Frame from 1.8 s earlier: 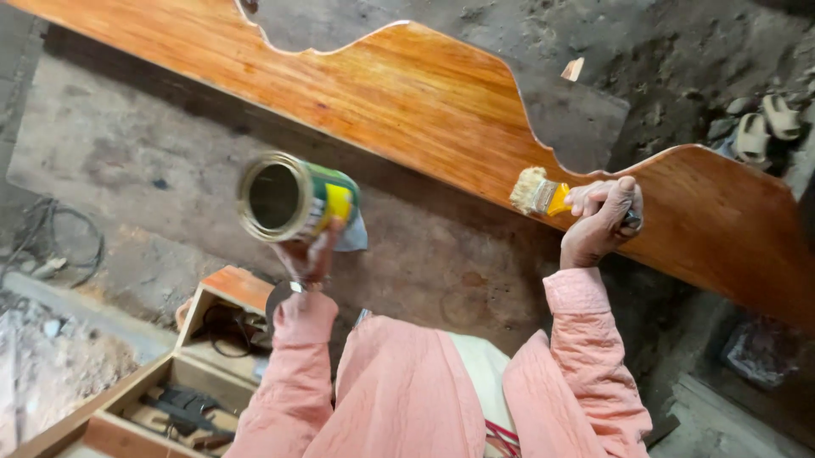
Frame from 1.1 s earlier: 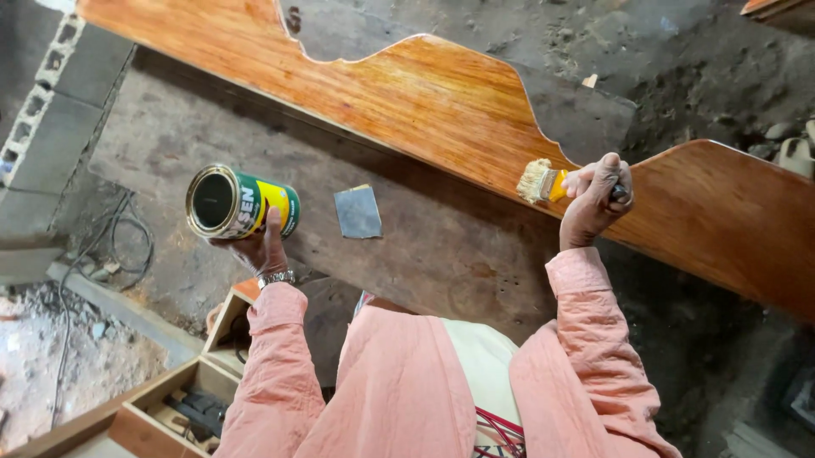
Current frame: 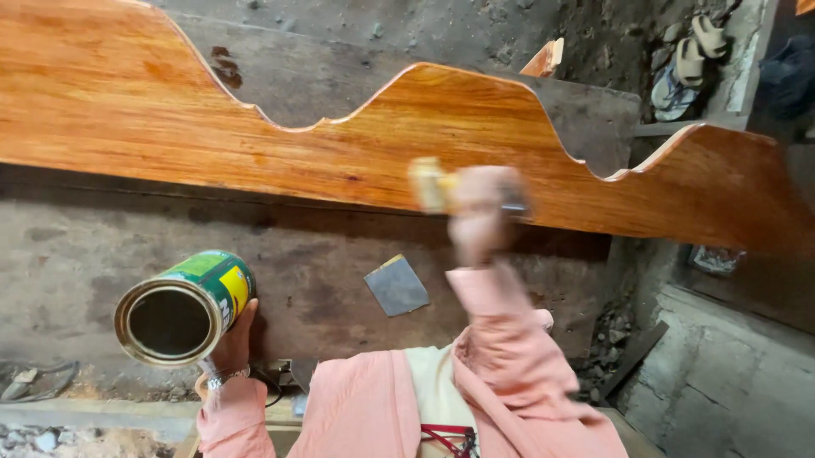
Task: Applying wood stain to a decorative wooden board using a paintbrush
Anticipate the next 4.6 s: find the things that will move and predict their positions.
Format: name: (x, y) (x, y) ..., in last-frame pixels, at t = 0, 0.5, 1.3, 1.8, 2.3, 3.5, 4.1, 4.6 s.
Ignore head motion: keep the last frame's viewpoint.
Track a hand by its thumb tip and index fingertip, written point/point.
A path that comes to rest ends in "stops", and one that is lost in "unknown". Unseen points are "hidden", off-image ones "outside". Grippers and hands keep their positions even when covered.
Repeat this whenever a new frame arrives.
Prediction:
green and yellow stain can: (186, 308) (172, 307) (167, 293) (176, 297) (183, 294) (207, 286) (212, 272) (210, 284)
yellow-handled paintbrush: (451, 188) (509, 162) (736, 227) (581, 170) (570, 142) (493, 35) (405, 15) (315, 170)
left hand: (253, 300)/(205, 289) (247, 295)/(190, 290) (243, 290)/(193, 286) (251, 289)/(192, 290) (250, 291)/(193, 285) (251, 295)/(175, 296) (239, 301)/(161, 305) (240, 305)/(160, 310)
right hand: (475, 185)/(468, 205) (479, 158)/(478, 165) outside/(783, 224) (604, 130)/(593, 161) (572, 92)/(565, 123) (463, 0)/(473, 44) outside (329, 123)/(364, 137)

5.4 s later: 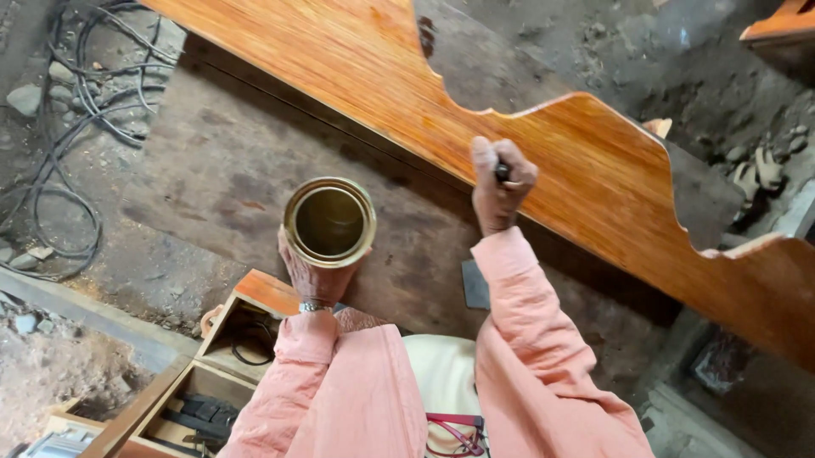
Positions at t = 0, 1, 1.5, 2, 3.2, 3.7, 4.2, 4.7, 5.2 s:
green and yellow stain can: (329, 223) (351, 220) (338, 223) (327, 222) (375, 239) stops
yellow-handled paintbrush: (500, 172) (381, 74) (511, 160) (423, 111) (516, 389) (580, 324) (394, 256) (85, 43) (375, 53)
scalloped wooden board: (560, 172) (560, 172) (560, 172) (560, 172) (560, 172) (560, 172) (560, 172) (560, 172) (409, 107)
left hand: (364, 243)/(297, 208) (335, 244)/(301, 173) (334, 235)/(310, 176) (331, 227)/(310, 173) (317, 248)/(329, 202) (331, 253)/(339, 197) (160, 125)/(170, 98) outside outside
right hand: (482, 140)/(480, 165) (396, 19)/(386, 63) (597, 130)/(561, 156) (402, 86)/(407, 125) (599, 452)/(547, 433) (641, 379)/(613, 382) (444, 350)/(424, 357) (179, 31)/(142, 71) (450, 51)/(412, 71)

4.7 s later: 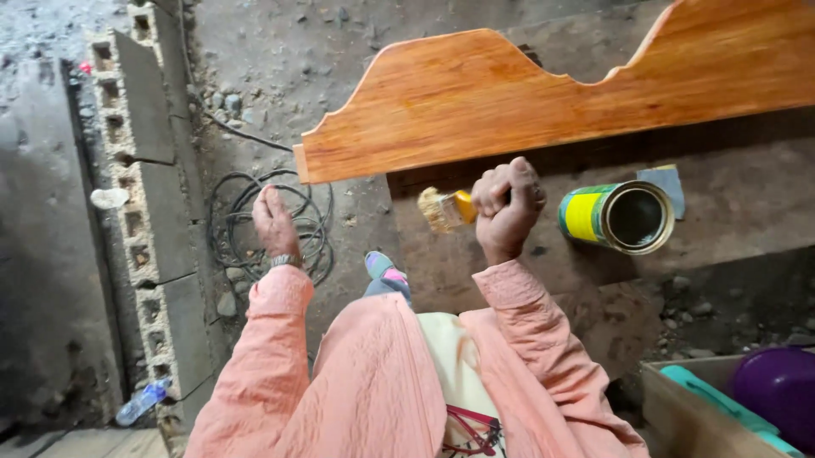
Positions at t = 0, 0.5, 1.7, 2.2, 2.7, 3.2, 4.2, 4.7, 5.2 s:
yellow-handled paintbrush: (463, 206) (619, 86) (640, 69) (488, 109) (591, 86) (359, 103) (304, 115) (363, 106) (297, 121)
scalloped wooden board: (560, 112) (551, 101) (523, 54) (537, 61) (527, 74) (525, 78) (509, 62) (488, 73) (474, 80)
left hand: (272, 191)/(271, 188) (287, 162)/(298, 166) (291, 133)/(303, 153) (300, 140)/(316, 159) (302, 141)/(320, 160) (304, 143)/(322, 159) (287, 125)/(321, 130) (290, 133)/(320, 140) (269, 159)/(301, 163)
right hand: (521, 159)/(503, 198) (710, 43)/(655, 77) (714, 14)/(682, 48) (487, 104)/(485, 129) (633, 44)/(606, 87) (375, 90)/(366, 125) (298, 111)/(314, 143) (379, 96)/(379, 131) (319, 91)/(321, 133)

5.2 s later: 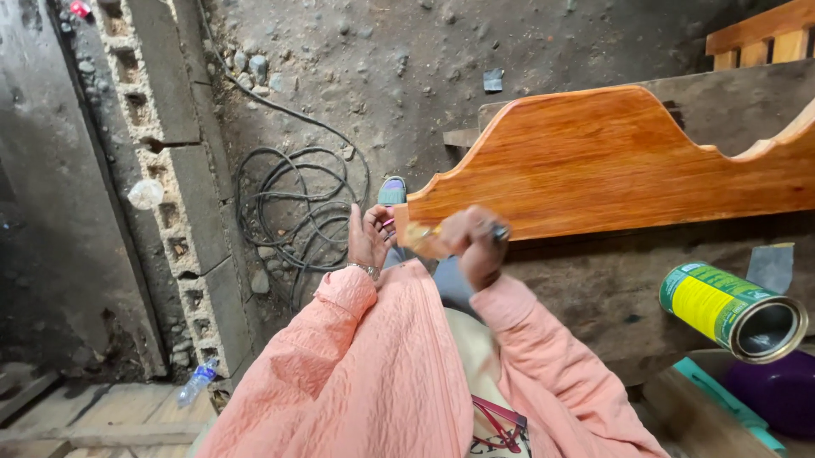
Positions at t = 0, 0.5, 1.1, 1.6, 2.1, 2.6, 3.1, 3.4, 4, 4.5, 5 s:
yellow-handled paintbrush: (439, 238) (435, 230) (466, 153) (437, 138) (553, 78) (613, 137) (731, 179) (653, 176) (760, 198) (543, 233) (604, 203)
scalloped wooden board: (624, 178) (611, 174) (628, 179) (604, 176) (649, 184) (680, 192) (654, 188) (685, 188) (671, 190) (656, 186) (672, 186)
left hand: (352, 206)/(384, 208) (375, 201)/(408, 206) (376, 197)/(404, 207) (376, 198)/(407, 215) (380, 190)/(411, 209) (378, 191)/(407, 207) (378, 190)/(402, 205) (383, 186)/(402, 200) (377, 187)/(400, 202) (383, 181)/(403, 194) (377, 180)/(403, 194)
right hand: (471, 210)/(464, 251) (481, 206)/(464, 248) (498, 99)/(475, 147) (434, 66)/(437, 111) (583, 3)/(559, 48) (714, 93)/(661, 130) (739, 144)/(734, 166) (715, 168)/(661, 196) (791, 185)/(742, 204) (602, 229)/(566, 255) (631, 219)/(608, 215)

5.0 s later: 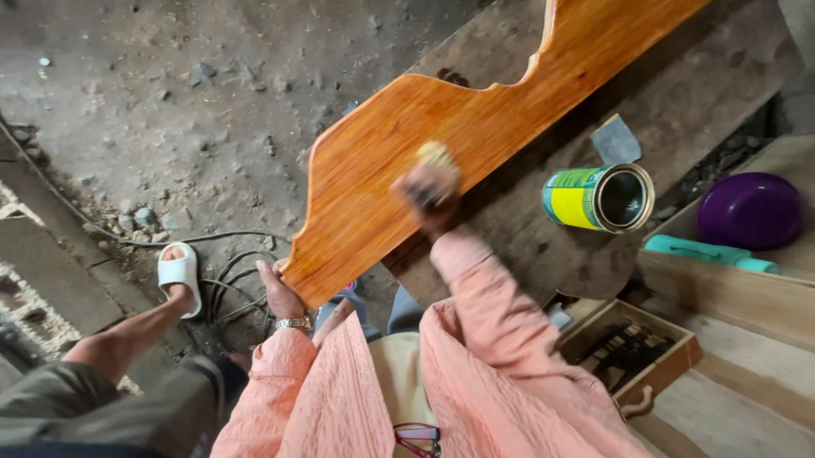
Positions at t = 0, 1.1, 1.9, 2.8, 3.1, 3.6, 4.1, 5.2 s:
green and yellow stain can: (597, 198) (597, 198) (597, 198) (597, 198) (603, 201) (605, 206) (605, 208) (571, 252)
yellow-handled paintbrush: (430, 173) (330, 256) (557, 231) (638, 241) (639, 247) (637, 265) (641, 268) (667, 221)
scalloped wooden board: (497, 122) (491, 123) (496, 123) (479, 133) (466, 141) (451, 167) (453, 168) (449, 174)
left hand: (258, 260)/(293, 257) (257, 257)/(296, 262) (259, 261)/(291, 269) (269, 267)/(293, 275) (242, 289)/(272, 284) (173, 345)/(201, 335) (148, 323)/(204, 317) (262, 154)/(267, 190)
right hand: (457, 174)/(442, 180) (313, 246)/(330, 264) (597, 175)/(580, 214) (636, 200)/(639, 205) (643, 207)/(645, 211) (649, 209)/(660, 223) (649, 212)/(649, 226) (642, 167)/(636, 170)

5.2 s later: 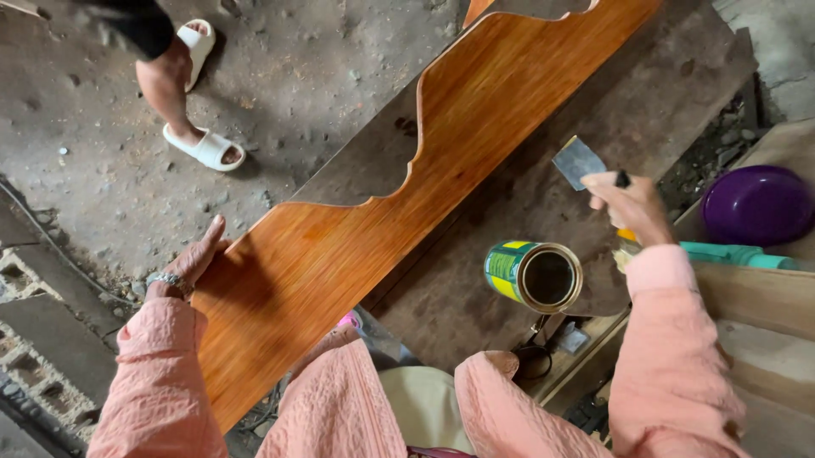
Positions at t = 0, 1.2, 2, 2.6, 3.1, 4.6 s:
yellow-handled paintbrush: (625, 233) (553, 193) (665, 252) (571, 270) (576, 279) (581, 305)
scalloped wooden board: (414, 210) (444, 183) (449, 208) (463, 200) (459, 208) (433, 224)
left hand: (227, 215)/(242, 246) (245, 282)/(223, 277) (302, 359)/(274, 349) (313, 367)/(273, 348) (301, 384)/(266, 360) (240, 429)/(221, 394)
right hand: (592, 184)/(587, 186) (525, 155)/(519, 156) (781, 220)/(734, 241) (586, 261)/(567, 264) (551, 269)/(552, 271) (646, 322)/(614, 310)

